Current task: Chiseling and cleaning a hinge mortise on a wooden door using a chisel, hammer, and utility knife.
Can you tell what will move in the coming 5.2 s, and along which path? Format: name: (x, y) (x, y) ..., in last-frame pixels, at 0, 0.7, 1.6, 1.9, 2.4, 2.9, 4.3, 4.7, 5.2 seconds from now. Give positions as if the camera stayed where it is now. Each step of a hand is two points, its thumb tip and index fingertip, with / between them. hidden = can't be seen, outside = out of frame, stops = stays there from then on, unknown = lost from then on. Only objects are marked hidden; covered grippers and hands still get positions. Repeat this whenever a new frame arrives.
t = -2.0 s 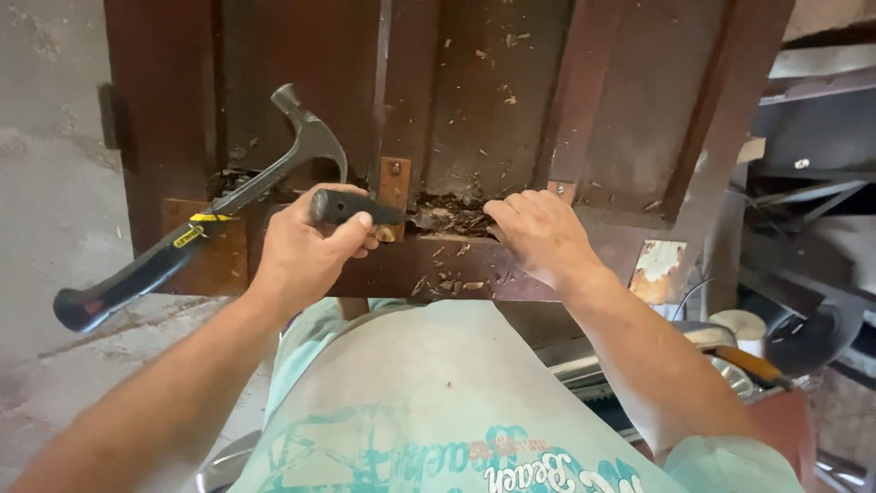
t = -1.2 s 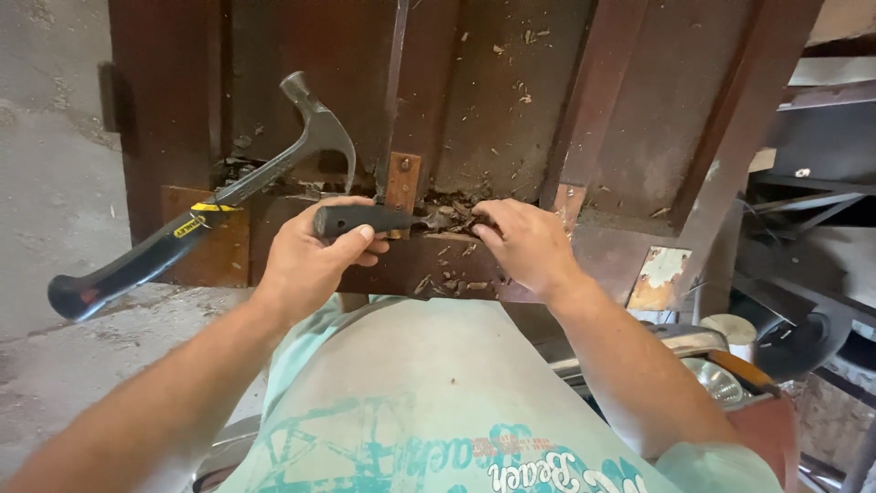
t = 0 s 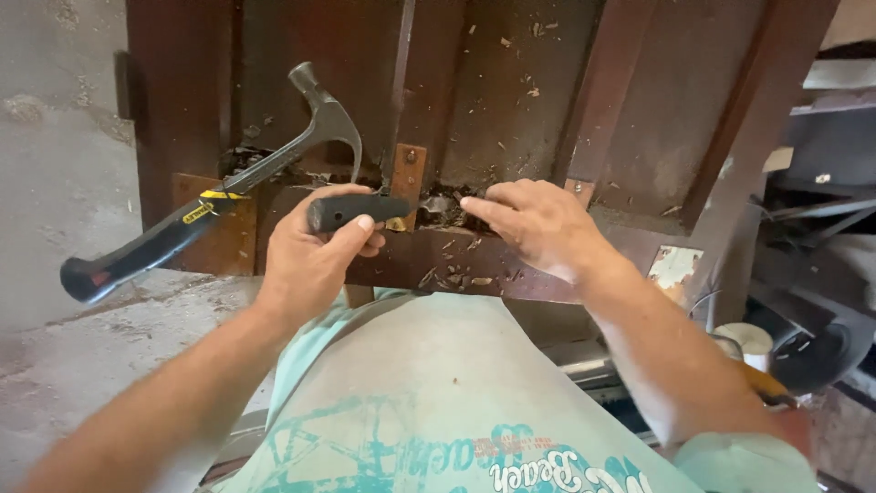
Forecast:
black-handled chisel: (372, 210) (330, 259) (342, 257) (352, 251) (365, 248) (349, 260) (397, 217) (446, 256) (491, 253)
left hand: (362, 223)/(361, 192) (325, 278)/(322, 246) (334, 278)/(333, 241) (342, 268)/(346, 239) (355, 271)/(358, 236) (338, 283)/(339, 245) (389, 232)/(390, 202) (470, 280)/(484, 237) (497, 268)/(527, 236)
right hand: (492, 219)/(469, 205) (485, 223)/(468, 230) (503, 202)/(490, 190) (549, 118)/(541, 88) (495, 213)/(492, 214) (600, 98)/(604, 64) (497, 217)/(495, 208) (544, 188)/(545, 182) (552, 193)/(554, 181)

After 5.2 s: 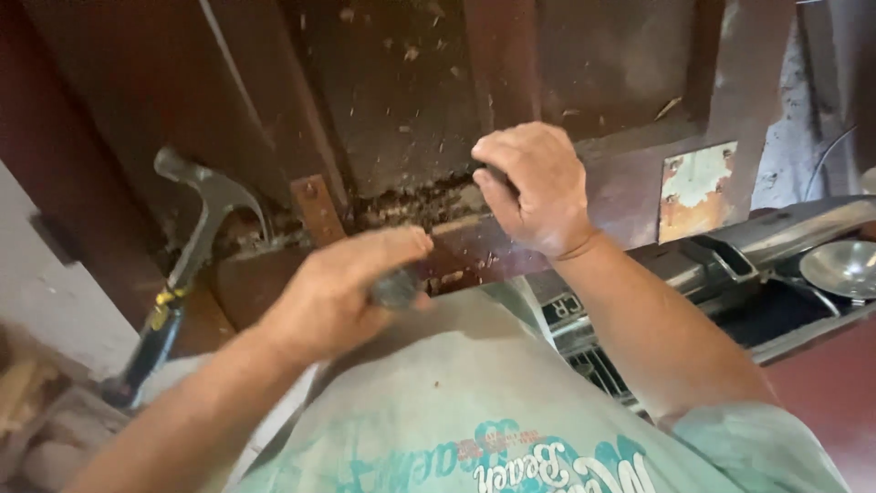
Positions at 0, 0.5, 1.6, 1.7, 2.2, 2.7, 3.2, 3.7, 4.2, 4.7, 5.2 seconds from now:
black-handled chisel: (398, 283) (420, 305) (368, 305) (370, 303) (399, 308) (419, 305) (224, 344) (192, 406) (199, 416) (227, 418) (223, 411)
left hand: (419, 291)/(429, 253) (420, 315)/(448, 296) (407, 322)/(389, 273) (412, 318)/(393, 267) (405, 334)/(424, 316) (424, 327)/(447, 308) (259, 353)/(235, 318) (214, 421)/(192, 385) (210, 429)/(196, 398) (237, 427)/(224, 396) (231, 421)/(217, 390)
right hand: (475, 171)/(473, 155) (478, 174)/(475, 155) (477, 175)/(472, 150) (478, 173)/(473, 151) (475, 174)/(474, 155) (474, 169)/(473, 153) (434, 206)/(432, 206) (401, 231)/(382, 227) (468, 198)/(386, 235) (415, 214)/(401, 232) (453, 202)/(444, 210)

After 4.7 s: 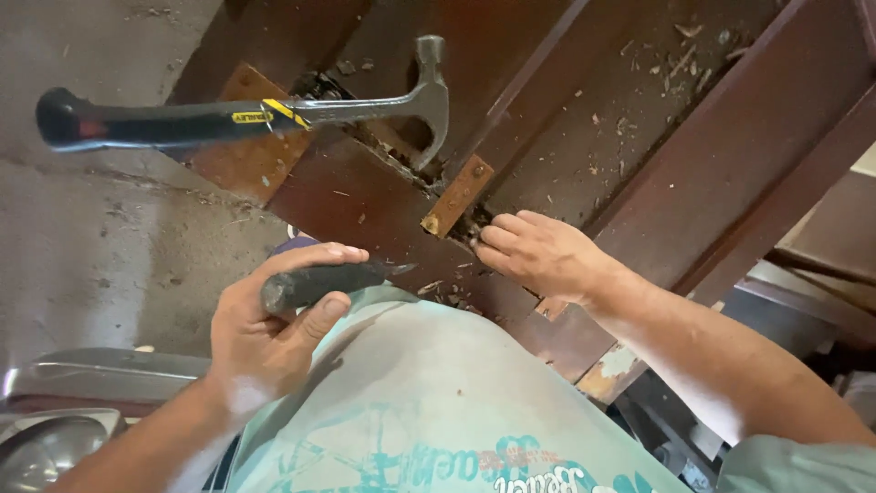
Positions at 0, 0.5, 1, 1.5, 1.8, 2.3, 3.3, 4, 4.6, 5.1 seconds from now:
black-handled chisel: (333, 282) (351, 275) (361, 270) (330, 287) (344, 280) (407, 266) (457, 211) (465, 220) (466, 211) (480, 238)
left hand: (344, 299)/(342, 259) (358, 291)/(358, 251) (368, 285)/(375, 251) (342, 297)/(345, 267) (350, 295)/(357, 260) (398, 269)/(409, 243) (446, 210)/(438, 188) (458, 215)/(448, 204) (452, 194)/(448, 187) (474, 240)/(469, 228)
right hand: (506, 247)/(483, 249) (534, 264)/(520, 262) (535, 265)/(511, 238) (547, 286)/(507, 265) (532, 279)/(521, 281) (527, 317)/(526, 332) (515, 258)/(525, 253) (505, 257)/(508, 251) (550, 269)/(554, 263) (591, 268)/(613, 264)

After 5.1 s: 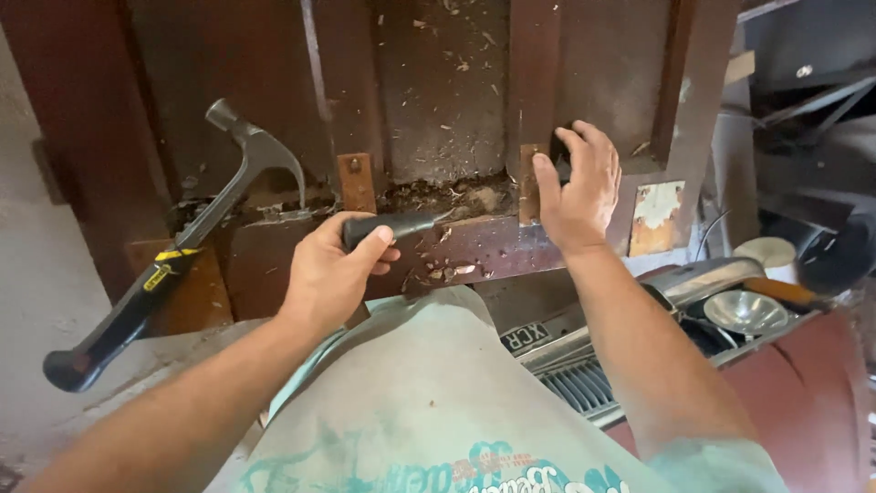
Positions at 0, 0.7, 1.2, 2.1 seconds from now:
black-handled chisel: (394, 226) (375, 210) (376, 212) (336, 261)
left hand: (385, 234)/(382, 223) (350, 213)/(352, 203) (349, 216)/(351, 206) (302, 294)/(318, 268)

